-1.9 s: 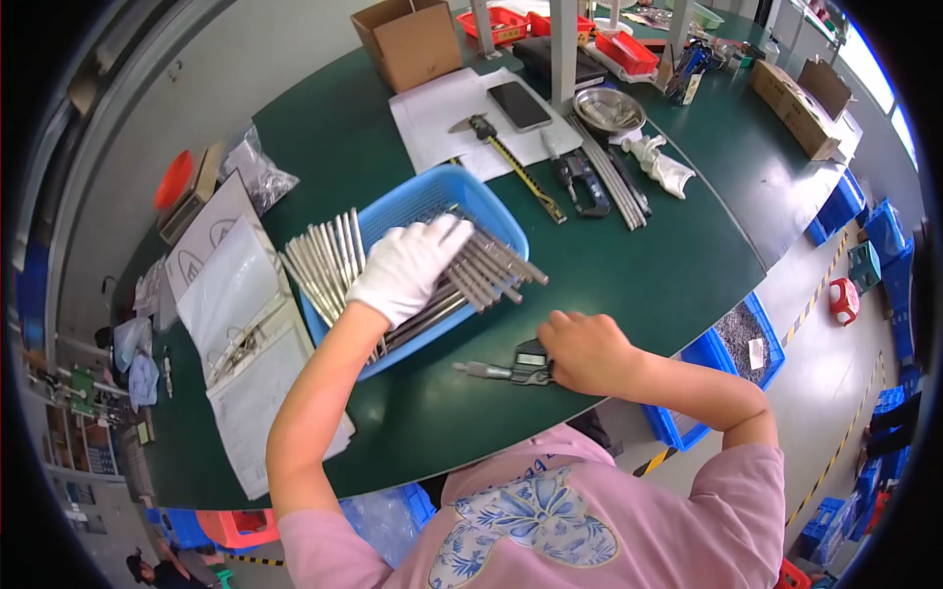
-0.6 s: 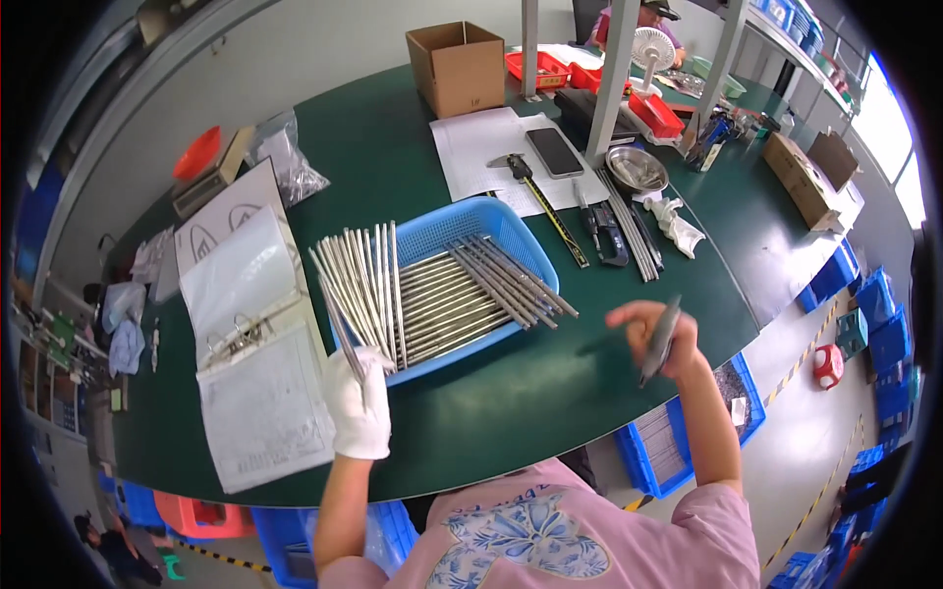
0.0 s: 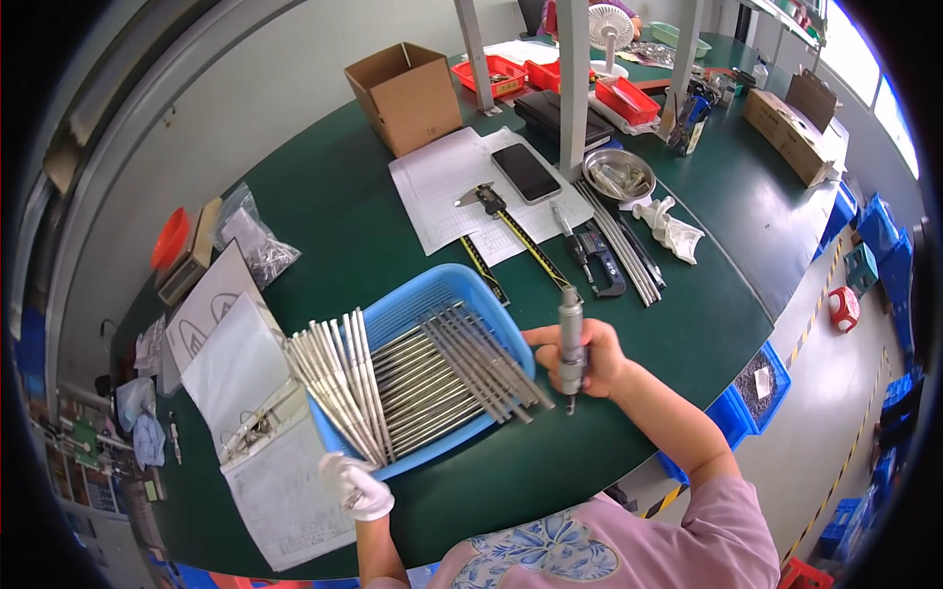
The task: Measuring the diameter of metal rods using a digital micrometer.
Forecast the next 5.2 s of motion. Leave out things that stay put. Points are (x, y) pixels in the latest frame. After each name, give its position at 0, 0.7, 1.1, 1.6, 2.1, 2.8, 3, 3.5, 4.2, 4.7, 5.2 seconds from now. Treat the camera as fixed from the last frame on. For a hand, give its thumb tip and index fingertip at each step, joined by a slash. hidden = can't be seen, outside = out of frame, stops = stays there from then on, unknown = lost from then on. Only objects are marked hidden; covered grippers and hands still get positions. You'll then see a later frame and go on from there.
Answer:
gray digital micrometer: (570, 350) (545, 333) (546, 413) (536, 387) (516, 396) (513, 391) (518, 392) (516, 408) (517, 415) stops
blue plastic basket of rods: (420, 368) (370, 332) (380, 333) stops
steel rod: (348, 483) (279, 444) (358, 489) (432, 450) (440, 474) (440, 476) (441, 475) (465, 464) (475, 469) stops
left hand: (350, 464)/(365, 478) (279, 432)/(303, 433) (341, 460)/(376, 471) (440, 421)/(459, 455) (458, 444)/(465, 474) (457, 449)/(466, 480) (447, 441)/(458, 479) (467, 434)/(485, 465) (489, 449)/(510, 464) (492, 452)/(511, 467) (492, 450)/(518, 464)
right hand: (573, 332)/(517, 341) (556, 318)/(505, 328) (556, 394)/(521, 401) (549, 335)/(520, 385) (524, 345)/(496, 401) (526, 341)/(491, 397) (529, 337)/(497, 396) (524, 352)/(494, 413) (524, 357)/(496, 425) (535, 353)/(497, 429) (533, 354)/(494, 431)

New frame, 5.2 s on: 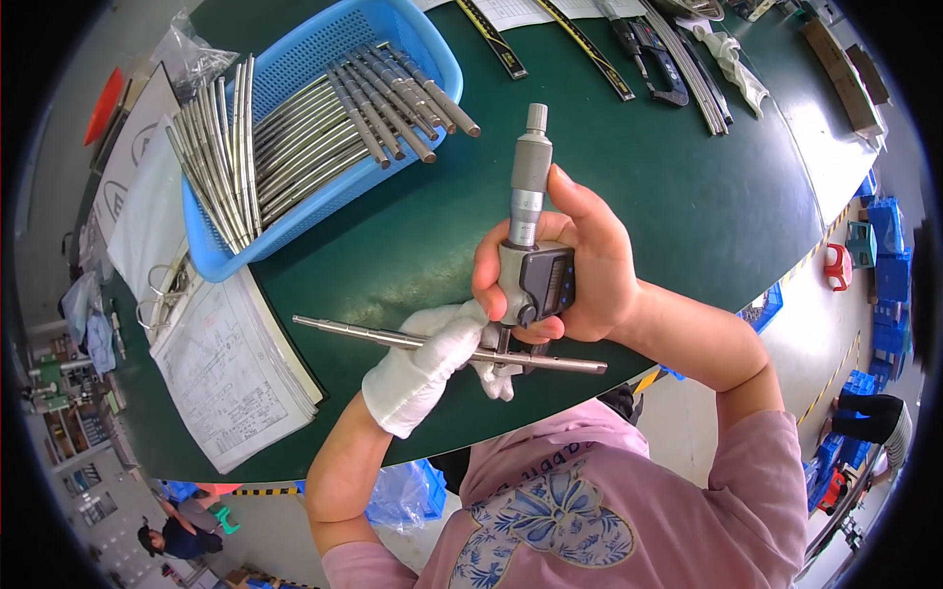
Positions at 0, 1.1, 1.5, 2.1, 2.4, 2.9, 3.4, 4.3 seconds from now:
gray digital micrometer: (530, 262) (510, 252) (513, 253) (509, 253) (510, 257) (517, 259) stops
steel rod: (449, 349) (421, 320) (423, 324) (424, 325) (422, 328) (418, 328) (409, 328) (401, 329)
left hand: (475, 316)/(513, 339) (430, 299)/(446, 319) (427, 302)/(446, 323) (427, 305)/(444, 318) (424, 307)/(440, 323) (419, 310)/(435, 325) (411, 309)/(430, 327) (412, 314)/(429, 333)
right hand: (559, 158)/(483, 284) (551, 157)/(461, 260) (549, 165)/(463, 255) (544, 167)/(460, 264) (548, 162)/(461, 263) (550, 169)/(467, 271) (549, 167)/(463, 269) (551, 165)/(464, 278)

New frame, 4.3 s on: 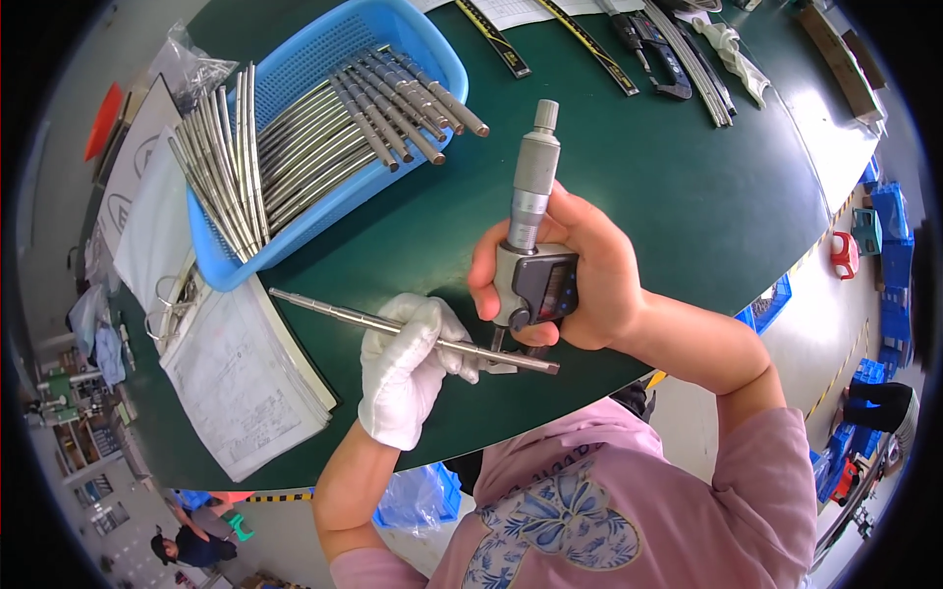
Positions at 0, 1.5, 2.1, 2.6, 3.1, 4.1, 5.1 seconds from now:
gray digital micrometer: (530, 262) (529, 262) (534, 262) (536, 263) (534, 260) (541, 261) (580, 190)
steel rod: (414, 333) (399, 336) (395, 333) (387, 331) (387, 332) (377, 328) (308, 361)
left hand: (424, 317)/(442, 336) (396, 310)/(423, 338) (392, 310)/(415, 338) (381, 305)/(405, 333) (379, 303)/(401, 338) (365, 300)/(387, 330) (314, 400)/(342, 358)
right hand: (560, 163)/(476, 279) (552, 170)/(481, 288) (557, 166)/(484, 288) (558, 165)/(486, 285) (561, 166)/(477, 286) (563, 165)/(490, 286) (618, 122)/(531, 181)

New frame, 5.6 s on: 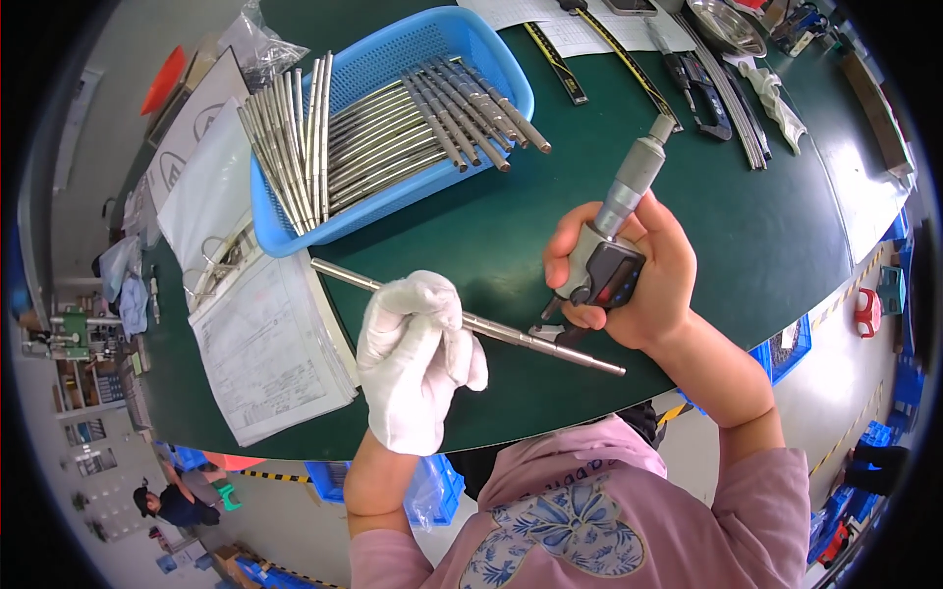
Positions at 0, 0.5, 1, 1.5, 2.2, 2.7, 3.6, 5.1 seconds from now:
gray digital micrometer: (604, 250) (590, 257) (587, 258) (581, 266) stops
steel rod: (467, 320) (480, 320) (485, 323) (480, 331) (484, 338) (479, 340) (475, 341) (464, 336)
left hand: (424, 311)/(433, 304) (452, 315)/(458, 319) (439, 310)/(398, 258) (466, 306)/(481, 305) (481, 317)/(495, 323) (488, 328)/(503, 333) (481, 328)/(497, 333) (464, 323)/(480, 331)
right hand: (645, 175)/(564, 245) (629, 179)/(547, 259) (624, 179)/(541, 264) (625, 181)/(531, 281) (605, 181)/(531, 273) (598, 186)/(526, 272) (594, 185)/(523, 277) (602, 178)/(525, 277)

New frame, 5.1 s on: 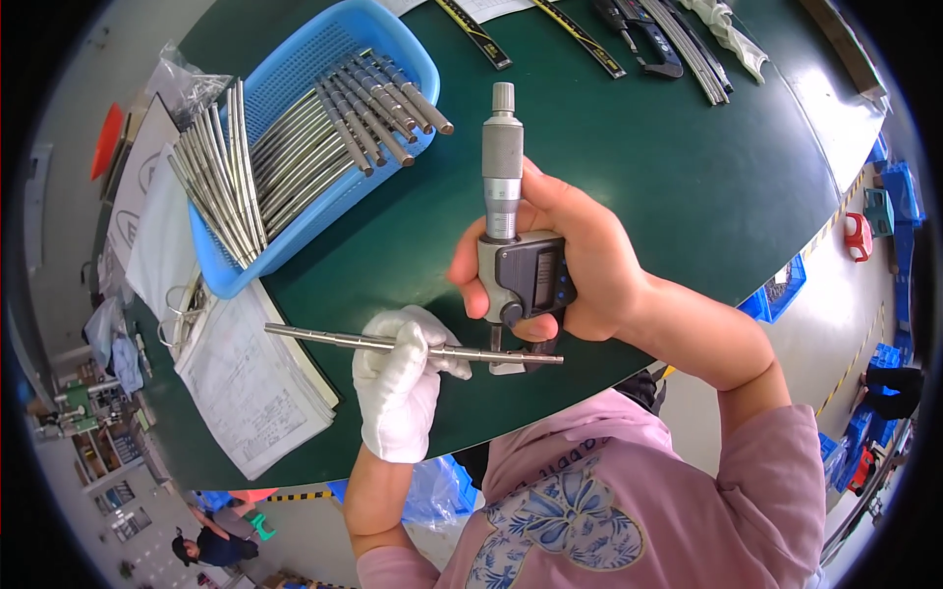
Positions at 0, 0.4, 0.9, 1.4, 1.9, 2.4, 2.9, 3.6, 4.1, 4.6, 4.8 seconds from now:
gray digital micrometer: (514, 253) (515, 258) (516, 255) (514, 256) (518, 257) (515, 259) (530, 240) (521, 233) (536, 240) (599, 415) (563, 421)
steel rod: (413, 348) (415, 349) (413, 349) (411, 348) (405, 348) (402, 346) (373, 344) (219, 176) hidden hidden hidden
steel rod: hidden hidden hidden hidden hidden hidden hidden hidden (382, 114) (216, 438) (232, 472)
left hand: (409, 334)/(429, 338) (412, 335)/(430, 337) (404, 332)/(425, 340) (405, 333)/(425, 339) (398, 334)/(416, 341) (397, 331)/(415, 341) (366, 326)/(395, 331) (234, 167)/(224, 195) (350, 112)/(345, 110) (173, 430)/(194, 438) (189, 460)/(206, 471)
right hand: (527, 147)/(460, 276) (524, 155)/(466, 290) (529, 153)/(462, 285) (522, 163)/(464, 279) (535, 145)/(465, 284) (524, 159)/(467, 286) (543, 148)/(481, 248) (542, 156)/(477, 240) (572, 210)/(493, 199) (619, 478)/(627, 396) outside/(587, 585)

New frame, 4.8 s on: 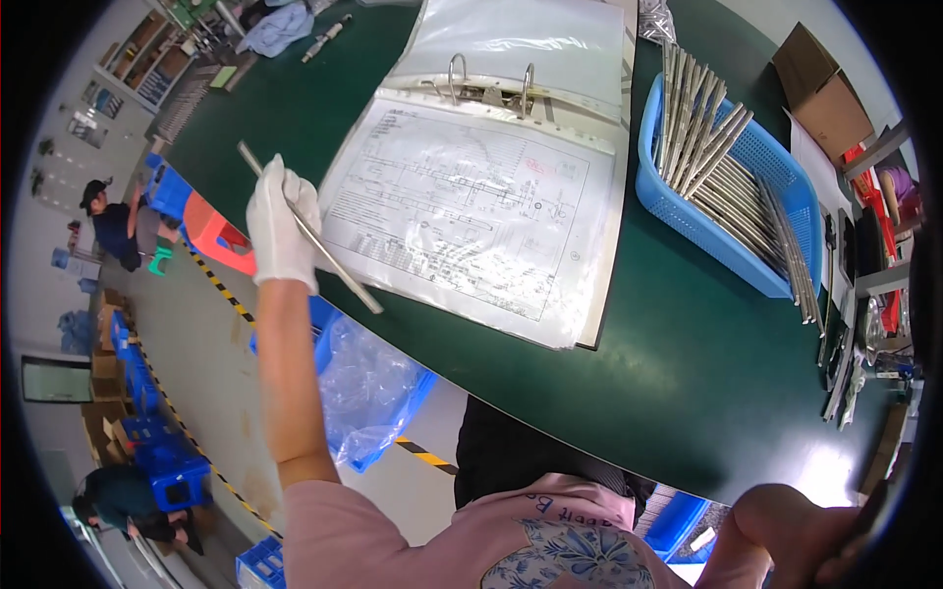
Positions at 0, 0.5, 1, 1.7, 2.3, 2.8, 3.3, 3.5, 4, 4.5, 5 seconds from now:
gray digital micrometer: (812, 470) (818, 447) (823, 420) (787, 385) (791, 397) (783, 396) (781, 400) (782, 400) (780, 398) (783, 398) (789, 401)
steel rod: (306, 228) (326, 179) (381, 219) (538, 237) (737, 347) (727, 355) (727, 360) (728, 361) (730, 364) (727, 365) (714, 357)
left hand: (281, 154)/(283, 189) (313, 116)/(312, 145) (349, 151)/(379, 201) (580, 206)/(568, 258) (751, 335)/(735, 372) (738, 345)/(727, 372) (744, 350)/(721, 380) (738, 352)/(730, 380) (747, 355)/(724, 382) (740, 355)/(723, 383) (724, 329)/(714, 373)
right hand: (804, 552)/(824, 521) (830, 526)/(845, 481) (841, 421)/(820, 382) (826, 368)/(775, 362) (819, 371)/(789, 378) (813, 368)/(780, 374) (810, 372)/(781, 380) (812, 374)/(781, 383) (809, 369)/(777, 383) (812, 371)/(780, 386) (822, 377)/(767, 387)

